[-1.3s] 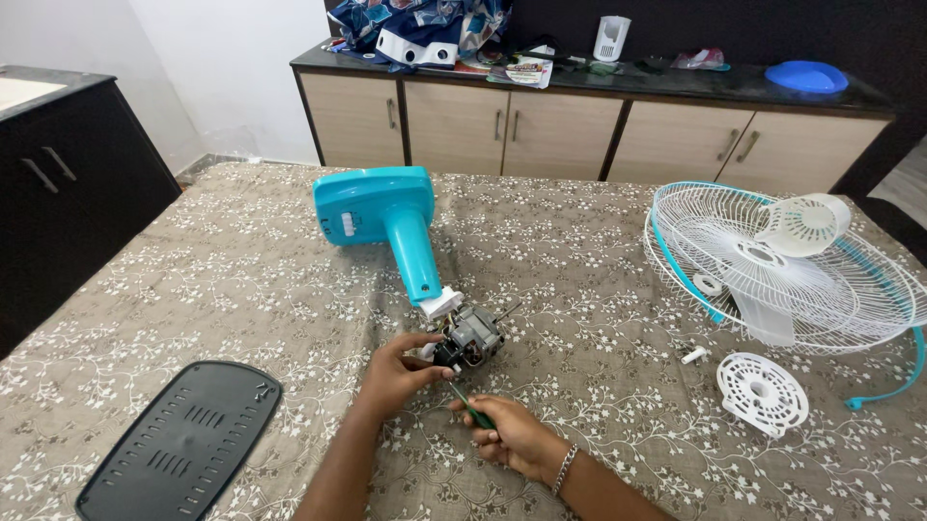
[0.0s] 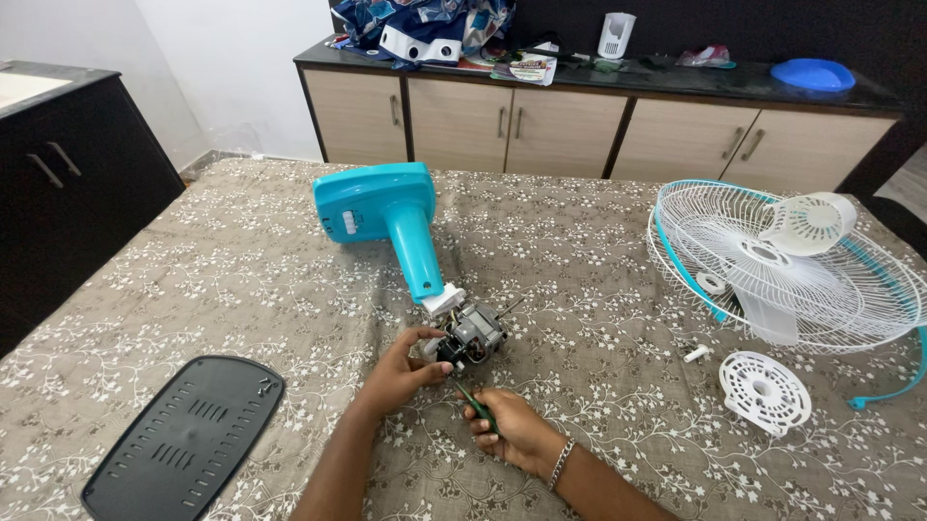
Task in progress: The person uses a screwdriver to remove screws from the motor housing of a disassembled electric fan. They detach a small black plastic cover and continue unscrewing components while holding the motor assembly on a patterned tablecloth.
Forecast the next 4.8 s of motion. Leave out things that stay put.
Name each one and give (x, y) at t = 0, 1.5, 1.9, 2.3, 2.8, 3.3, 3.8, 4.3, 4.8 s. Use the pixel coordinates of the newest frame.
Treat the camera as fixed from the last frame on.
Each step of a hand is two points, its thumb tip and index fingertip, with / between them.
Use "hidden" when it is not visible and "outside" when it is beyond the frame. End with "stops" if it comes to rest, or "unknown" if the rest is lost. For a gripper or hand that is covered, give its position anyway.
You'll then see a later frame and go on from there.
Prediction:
green-handled screwdriver: (477, 407) (468, 389) (470, 388) (465, 388) stops
right hand: (479, 394)/(459, 401) (461, 394)/(465, 387) (468, 392)/(466, 399) (463, 395)/(463, 392) (461, 393)/(461, 386) (459, 393)/(459, 384) (461, 392)/(462, 385) (461, 393)/(462, 386) (453, 396)/(466, 393)

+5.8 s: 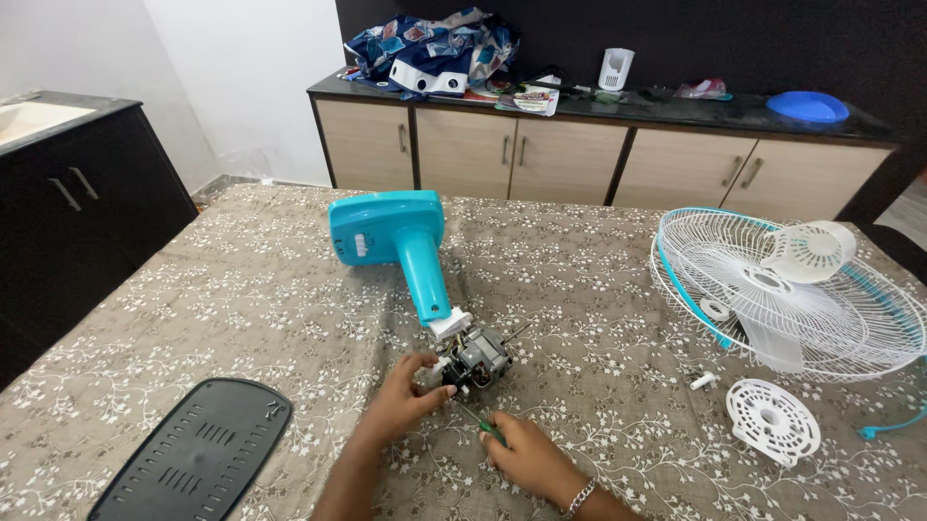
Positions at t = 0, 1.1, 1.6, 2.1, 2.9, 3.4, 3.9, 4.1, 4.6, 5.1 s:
green-handled screwdriver: (482, 424) (483, 421) (481, 428) (475, 400) (473, 402) (563, 384) (582, 372) (510, 380) (498, 408) (488, 405)
left hand: (450, 392)/(435, 360) (459, 398)/(450, 365) (457, 399)/(451, 366) (458, 397)/(451, 363) (458, 398)/(452, 364) (458, 402)/(451, 365) (459, 395)/(451, 361) (461, 388)/(450, 354) (465, 385)/(462, 349) (463, 388)/(461, 351)
right hand: (483, 436)/(491, 442) (481, 425)/(480, 431) (467, 432)/(481, 434) (459, 405)/(468, 403) (460, 410)/(472, 403) (546, 400)/(553, 401) (560, 384)/(566, 373) (513, 390)/(503, 367) (493, 391)/(475, 384) (486, 394)/(470, 391)

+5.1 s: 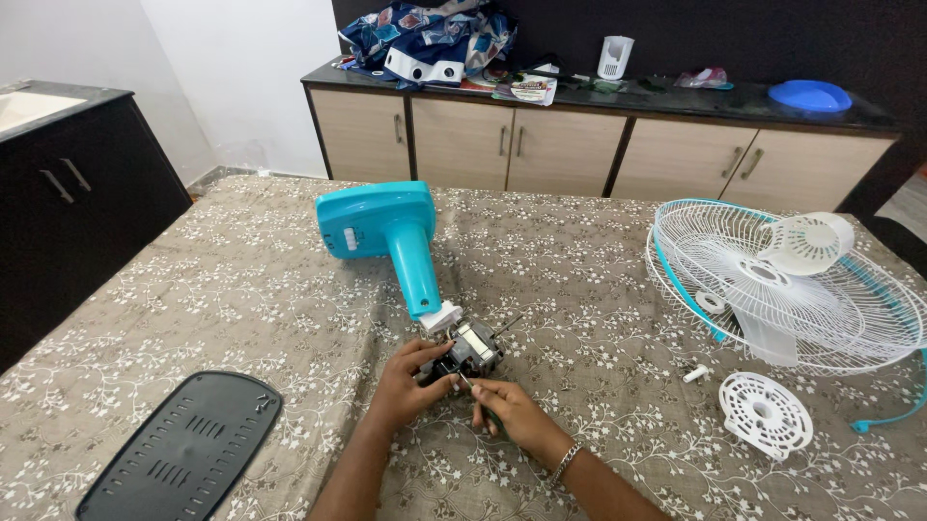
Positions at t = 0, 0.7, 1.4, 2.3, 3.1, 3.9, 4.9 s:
left hand: (454, 382)/(451, 345) (456, 382)/(452, 343) (455, 381)/(452, 343) (457, 386)/(454, 345) (461, 381)/(448, 364) stops
right hand: (477, 387)/(461, 384) (477, 388)/(459, 384) (478, 388)/(461, 383) (473, 390)/(481, 391) (477, 390)/(493, 385) (489, 387)/(479, 411) (475, 390)/(474, 392)

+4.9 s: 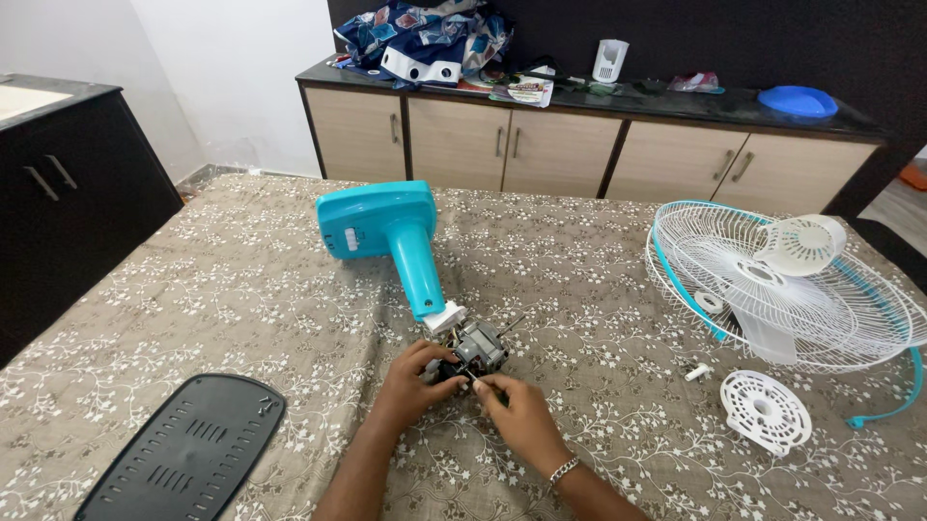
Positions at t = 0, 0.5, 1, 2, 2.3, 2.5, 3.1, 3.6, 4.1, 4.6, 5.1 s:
left hand: (463, 384)/(453, 360) (463, 383)/(452, 360) (460, 381)/(451, 358) (461, 380)/(449, 358) (463, 381)/(451, 358) (460, 380)/(449, 357) (459, 380)/(447, 356) (436, 362)/(445, 355) (442, 387)/(449, 358) stops
right hand: (478, 387)/(476, 389) (481, 390)/(482, 400) (479, 386)/(483, 382) (482, 390)/(482, 388) (481, 388)/(481, 391) (480, 382)/(480, 367) (481, 388)/(483, 382) (476, 383)/(482, 376) (480, 381)/(489, 380) (481, 385)/(485, 385) (487, 379)/(487, 375)

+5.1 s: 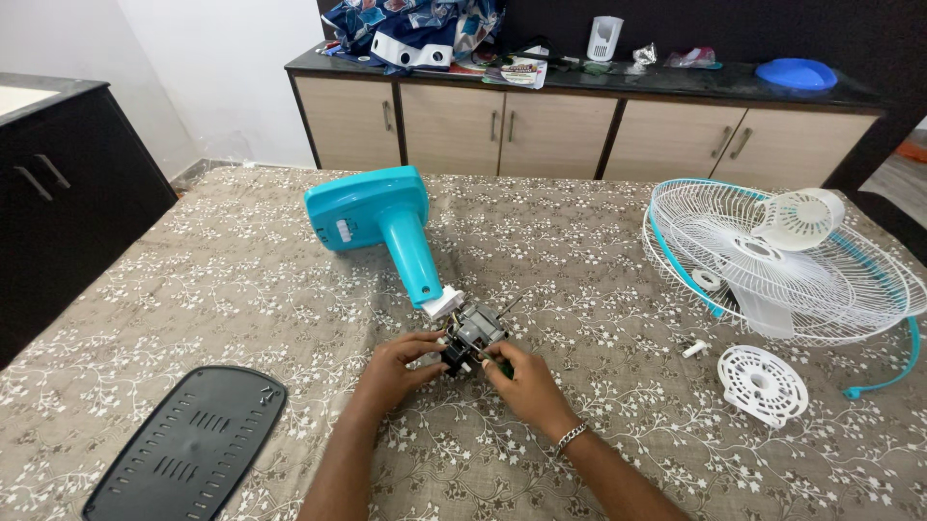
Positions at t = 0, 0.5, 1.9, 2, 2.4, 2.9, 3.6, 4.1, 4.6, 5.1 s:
green-handled screwdriver: (495, 362) (496, 354) (458, 348) (460, 353) (467, 371) (477, 393) (457, 418) (463, 422) (497, 348) (488, 380)
fan motor assembly: (472, 334) (470, 334) (470, 330) (470, 324) (459, 348) (471, 336) stops
right hand: (484, 364)/(484, 361) (494, 361)/(491, 359) (472, 364)/(475, 364) (462, 356)/(469, 358) (459, 337)/(460, 335) (482, 402)/(489, 401) (450, 403)/(450, 399) (453, 410)/(453, 410) (493, 354)/(488, 350) (488, 372)/(472, 381)

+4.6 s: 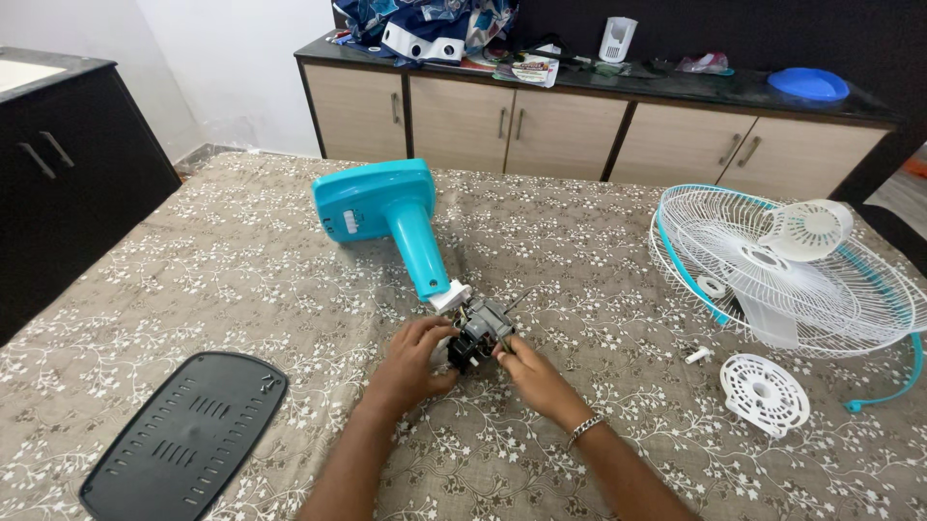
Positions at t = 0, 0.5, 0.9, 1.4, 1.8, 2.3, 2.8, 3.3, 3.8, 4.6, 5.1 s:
green-handled screwdriver: (503, 344) (492, 376) (491, 377) (495, 373) (495, 374) (494, 375) (494, 375) (494, 370) (488, 362) stops
right hand: (499, 351)/(493, 346) (494, 368)/(476, 377) (494, 367)/(479, 374) (496, 361)/(480, 371) (493, 362)/(478, 371) (495, 363)/(479, 372) (493, 364)/(477, 372) (493, 360)/(475, 369) (487, 362)/(489, 371) stops

